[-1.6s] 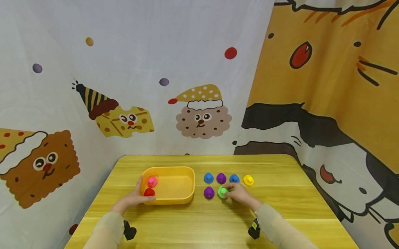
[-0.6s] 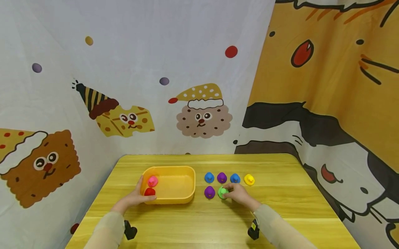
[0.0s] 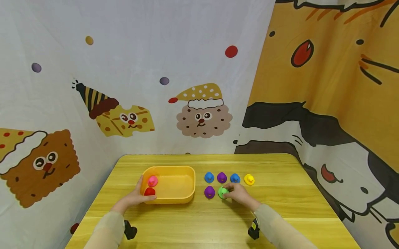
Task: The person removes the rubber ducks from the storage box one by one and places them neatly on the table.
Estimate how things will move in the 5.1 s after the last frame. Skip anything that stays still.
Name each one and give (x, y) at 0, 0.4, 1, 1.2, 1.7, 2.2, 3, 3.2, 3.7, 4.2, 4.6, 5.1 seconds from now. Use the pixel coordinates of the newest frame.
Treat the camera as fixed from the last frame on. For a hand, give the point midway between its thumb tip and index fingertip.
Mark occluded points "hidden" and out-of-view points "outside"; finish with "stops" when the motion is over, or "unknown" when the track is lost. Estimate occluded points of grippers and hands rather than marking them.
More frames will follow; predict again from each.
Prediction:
right hand: (224, 194) (223, 189) (203, 178) (193, 175) (170, 172) (159, 173) (151, 178) (151, 179) (152, 182) (153, 184) (154, 185) (157, 182)

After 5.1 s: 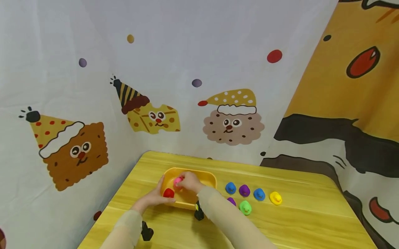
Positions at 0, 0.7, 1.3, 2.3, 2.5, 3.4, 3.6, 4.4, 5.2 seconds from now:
pink rubber duck: (178, 182) (184, 179) (189, 184) (209, 181) (212, 182) (234, 181) (240, 183) (256, 196) (262, 209)
right hand: (177, 184) (182, 180) (188, 185) (208, 182) (211, 181) (232, 181) (238, 183) (256, 196) (262, 209)

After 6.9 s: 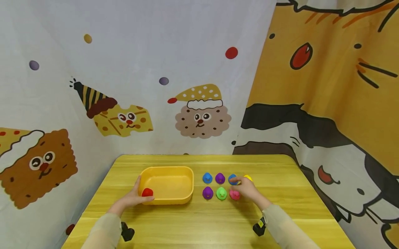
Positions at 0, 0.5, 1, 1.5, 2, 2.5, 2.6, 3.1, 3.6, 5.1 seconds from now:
red rubber duck: (147, 193) (147, 193) (147, 193) (147, 193) (147, 193) (147, 193) (147, 193) (147, 193) (147, 193) (170, 180)
right hand: (231, 185) (206, 177) (174, 178) (155, 183) (147, 190) (146, 192) (146, 192) (146, 195) (147, 195) (169, 180)

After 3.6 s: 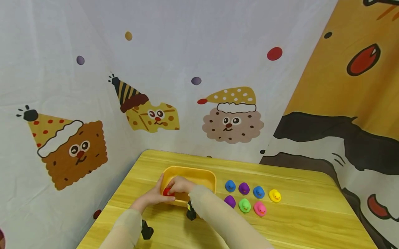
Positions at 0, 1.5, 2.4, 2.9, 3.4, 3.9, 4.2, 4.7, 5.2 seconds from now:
red rubber duck: (168, 192) (192, 183) (212, 183) (230, 184) (245, 188) (257, 191) (263, 195) (273, 203) (277, 211)
right hand: (168, 195) (191, 183) (213, 182) (231, 184) (246, 186) (259, 192) (266, 195) (276, 204) (280, 212)

